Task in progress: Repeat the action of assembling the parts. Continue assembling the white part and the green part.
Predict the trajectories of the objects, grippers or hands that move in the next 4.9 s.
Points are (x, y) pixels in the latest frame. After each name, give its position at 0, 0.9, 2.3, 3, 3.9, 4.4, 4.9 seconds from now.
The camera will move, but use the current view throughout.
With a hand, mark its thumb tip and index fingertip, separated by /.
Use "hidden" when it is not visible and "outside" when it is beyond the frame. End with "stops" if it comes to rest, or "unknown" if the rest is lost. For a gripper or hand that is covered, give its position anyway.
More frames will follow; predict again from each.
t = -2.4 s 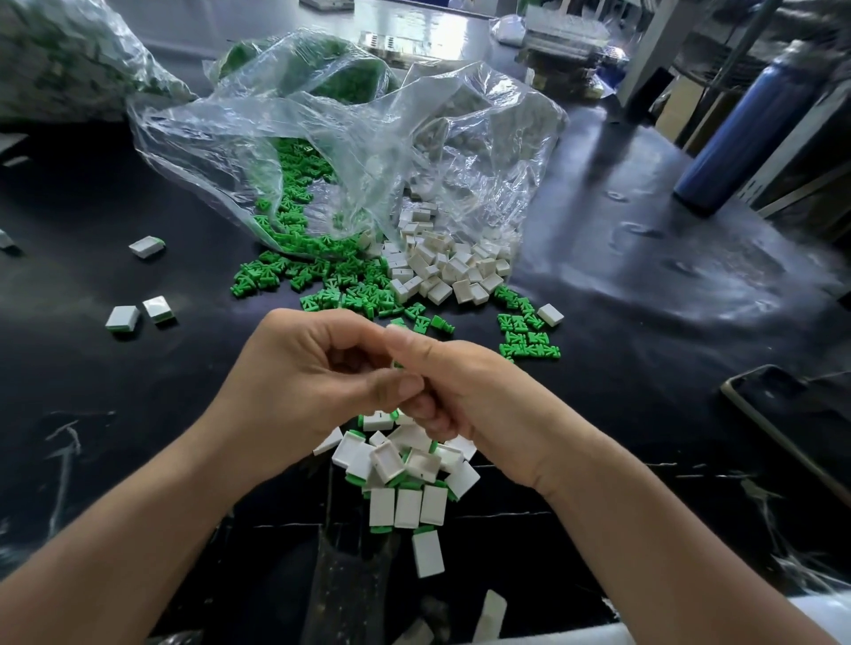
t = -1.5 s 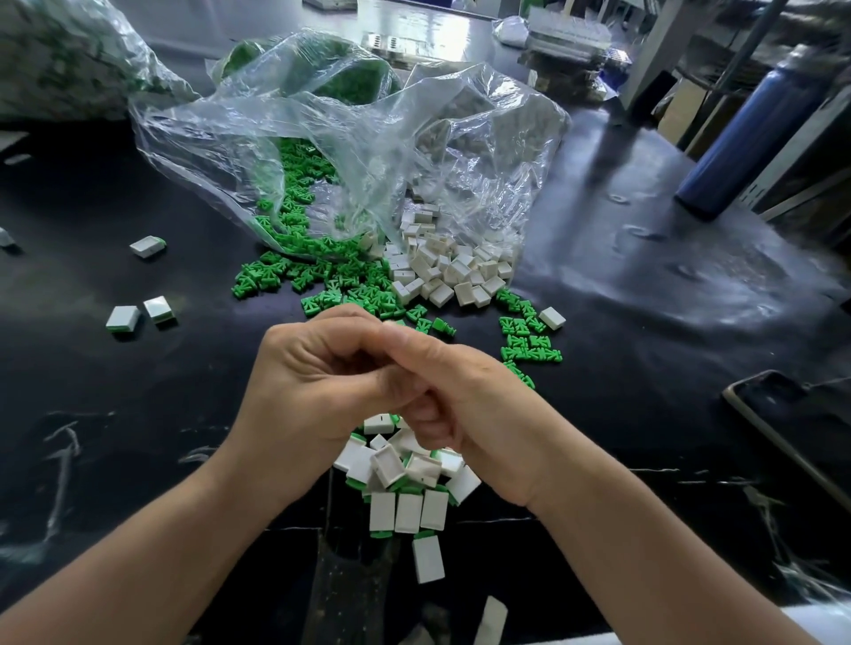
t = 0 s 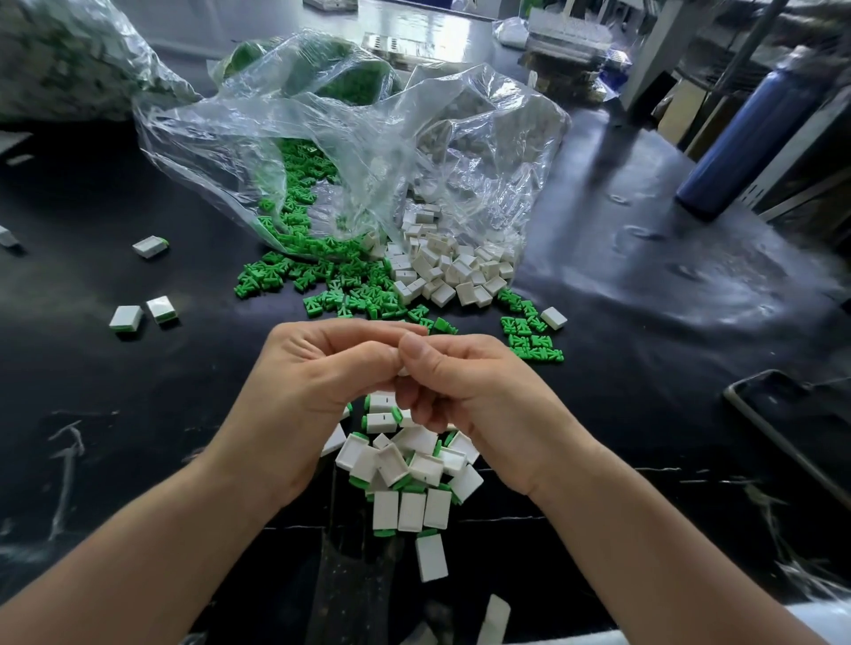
white plastic housing: (403, 368) (432, 350) (468, 393) stops
white plastic housing: (553, 318) (553, 318) (558, 317) (423, 324) (419, 395) (416, 394) (412, 358)
green plastic insert: hidden hidden (372, 343) (419, 346) (428, 327) (447, 320) (444, 314)
left hand: (410, 362)/(446, 349) (392, 357)/(412, 322) (368, 344)/(371, 332) (423, 366)/(438, 346) (416, 356)/(394, 367) (456, 397)/(471, 351) (429, 379)/(424, 356)
right hand: (390, 341)/(388, 389) (398, 374)/(406, 349) (551, 306)/(551, 292) (407, 344)/(423, 317) (419, 313)/(414, 308) (445, 297)/(444, 295) (439, 308)/(439, 297)

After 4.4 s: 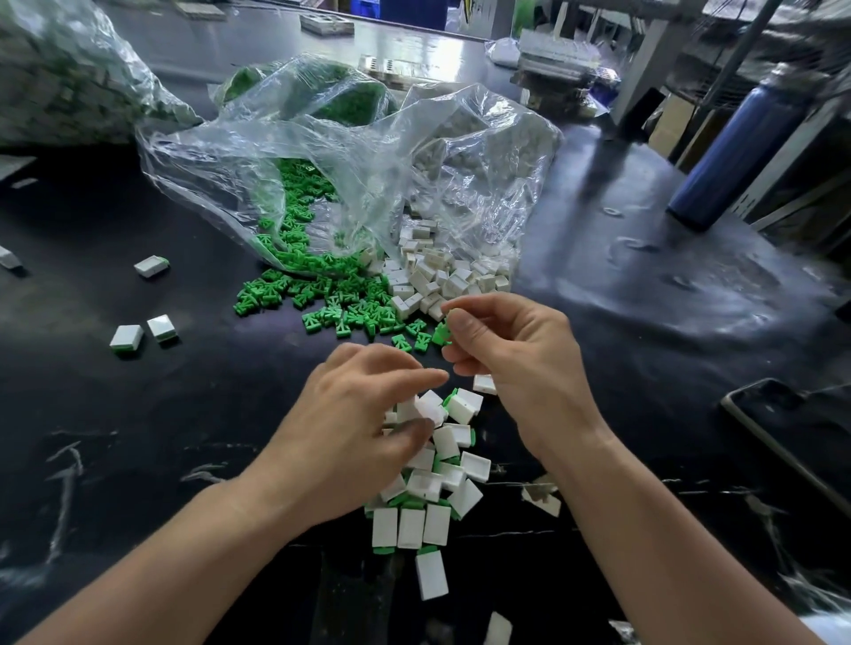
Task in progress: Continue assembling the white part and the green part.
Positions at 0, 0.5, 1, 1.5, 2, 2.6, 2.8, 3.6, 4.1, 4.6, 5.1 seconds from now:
white plastic housing: (411, 408) (406, 372) (397, 363) hidden hidden hidden hidden hidden hidden (403, 378) (398, 375)
green plastic insert: (440, 334) (436, 328) (406, 352) (402, 355) hidden hidden hidden (405, 367) (411, 367) hidden hidden
left hand: (450, 411)/(465, 365) (423, 393)/(417, 370) (419, 379)/(422, 364) (416, 374)/(423, 368) (443, 374)/(432, 340) (430, 399)/(436, 347) (417, 397)/(430, 387) (426, 388)/(437, 358) (415, 391)/(429, 364) (400, 386)/(431, 367) (404, 380)/(439, 369)
right hand: (438, 312)/(436, 310) (432, 323)/(432, 312) (400, 353)/(394, 342) (404, 353)/(386, 329) (403, 338)/(375, 383) (403, 376)/(401, 400) (390, 367)/(405, 409) (410, 358)/(396, 403) (412, 349)/(395, 392) (390, 361)/(385, 406) (389, 360)/(348, 365)

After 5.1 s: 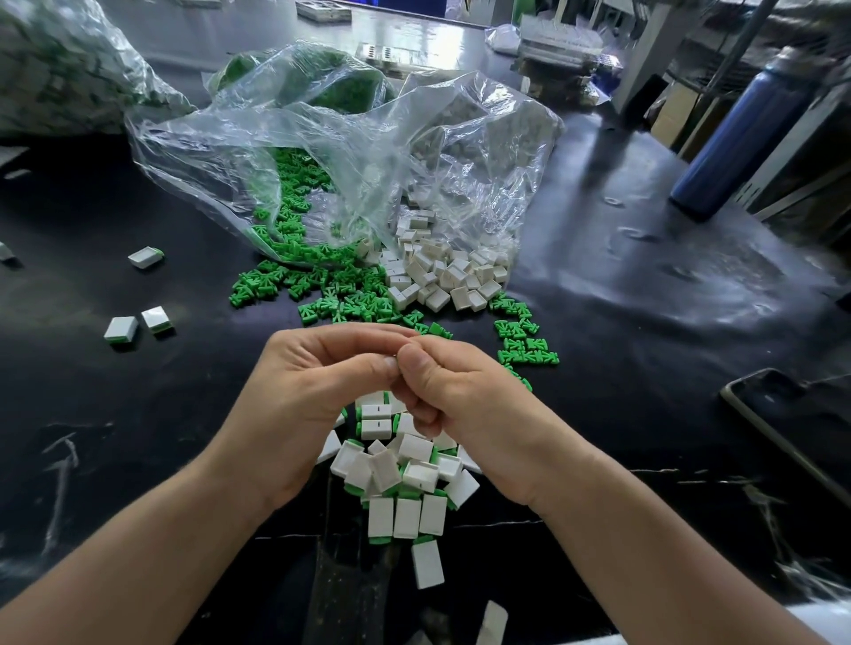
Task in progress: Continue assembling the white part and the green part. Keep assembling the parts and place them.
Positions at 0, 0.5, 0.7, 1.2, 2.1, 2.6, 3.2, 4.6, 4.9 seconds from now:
white plastic housing: (396, 366) (392, 363) (390, 365) (395, 373) (404, 385) (404, 373) (404, 358) (443, 462) (443, 462)
green plastic insert: hidden hidden hidden hidden hidden hidden (409, 342) (425, 462) (425, 462)
left hand: (402, 371)/(437, 360) (401, 374)/(435, 365) (397, 375)/(430, 366) (395, 376)/(429, 370) (407, 393)/(427, 393) (399, 386)/(428, 375) (405, 363)/(430, 349) (331, 350)/(356, 338) (323, 355)/(348, 329)
right hand: (386, 351)/(345, 356) (388, 350)/(341, 349) (383, 354)/(336, 349) (383, 354)/(332, 350) (390, 362)/(354, 394) (385, 360)/(337, 356) (399, 338)/(381, 366) (425, 337)/(419, 344) (488, 312)/(478, 276)

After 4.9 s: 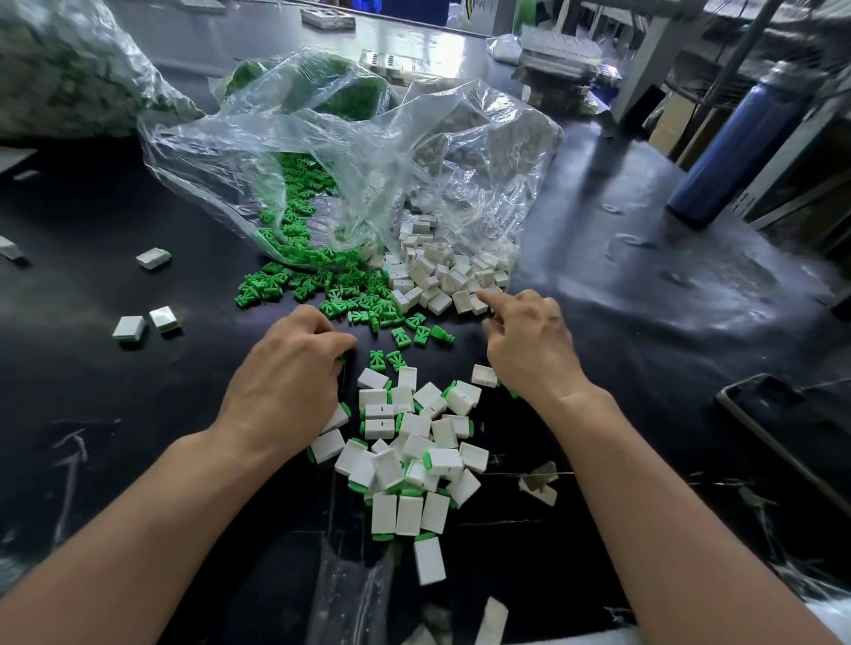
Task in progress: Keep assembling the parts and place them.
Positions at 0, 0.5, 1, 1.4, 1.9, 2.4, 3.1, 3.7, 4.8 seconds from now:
white plastic housing: (479, 303) (480, 325) (442, 323) (401, 329) (392, 336) (380, 346) (386, 352) (399, 363) hidden
green plastic insert: hidden (337, 358) (390, 345) (398, 342) (405, 342) (423, 333) (412, 337) (405, 351) (405, 350)
left hand: (326, 355)/(351, 331) (328, 352)/(351, 334) (385, 359)/(394, 341) (390, 359)/(404, 344) (397, 360)/(402, 345) (390, 364)/(404, 338) (404, 369)/(408, 349) (412, 377)/(415, 360) (413, 373)/(419, 355)
right hand: (488, 315)/(479, 279) (473, 315)/(478, 302) (442, 325)/(448, 319) (407, 341)/(388, 316) (388, 354)/(383, 335) (416, 340)/(411, 318) (408, 337)/(406, 322) (403, 351)/(390, 336) (399, 339)/(383, 335)

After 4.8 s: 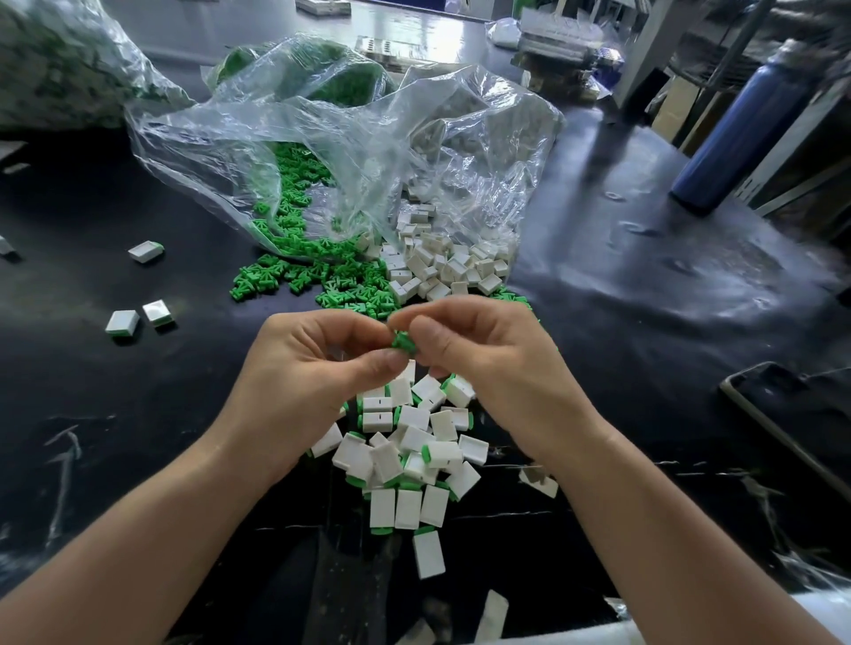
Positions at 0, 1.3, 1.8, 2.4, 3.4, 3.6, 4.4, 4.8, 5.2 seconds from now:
green plastic insert: (403, 342) hidden (409, 366) hidden (403, 354) hidden hidden hidden hidden
left hand: (411, 365)/(418, 347) (439, 392)/(435, 361) (439, 396)/(432, 354) (431, 387)/(439, 357) (406, 368)/(439, 360) (410, 370)/(445, 359) (417, 375)/(431, 345) (407, 361)/(431, 344) (426, 346)/(434, 290)
right hand: (397, 331)/(381, 327) (383, 327)/(386, 378) (403, 327)/(404, 393) (378, 327)/(400, 391) (395, 332)/(374, 384) (397, 336)/(367, 363) (394, 334)/(367, 364) (390, 335)/(358, 361) (400, 317)/(391, 342)

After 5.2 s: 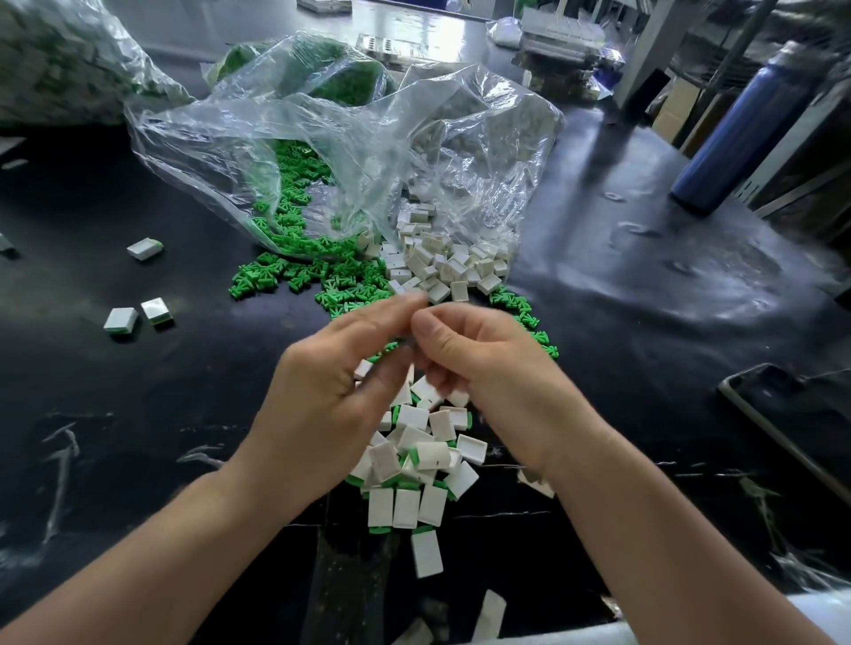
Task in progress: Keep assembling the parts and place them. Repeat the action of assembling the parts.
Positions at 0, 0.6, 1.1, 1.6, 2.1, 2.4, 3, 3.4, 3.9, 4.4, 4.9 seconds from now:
white plastic housing: (459, 290) (459, 290) (459, 290) (459, 290) (474, 307) (422, 318) (376, 349) (356, 330) (385, 345) (388, 344) (393, 349)
green plastic insert: hidden hidden hidden hidden (328, 352) (390, 336) (400, 334) (420, 320) (435, 309) (415, 321) (410, 335)
left hand: (425, 345)/(433, 289) (446, 391)/(410, 286) (357, 335)/(367, 279) (316, 347)/(351, 333) (330, 346)/(348, 339) (399, 353)/(399, 338) (388, 336)/(404, 339) (382, 343)/(390, 300) (409, 368)/(416, 332) (413, 362)/(420, 339) (414, 360)/(421, 339)
right hand: (399, 316)/(390, 341) (423, 376)/(423, 359) (400, 393)/(409, 405) (471, 305)/(450, 255) (464, 308)/(465, 272) (416, 327)/(416, 282) (391, 340)/(390, 311) (416, 329)/(401, 304) (418, 313)/(415, 299) (417, 317)/(413, 307) (405, 331)/(400, 315)

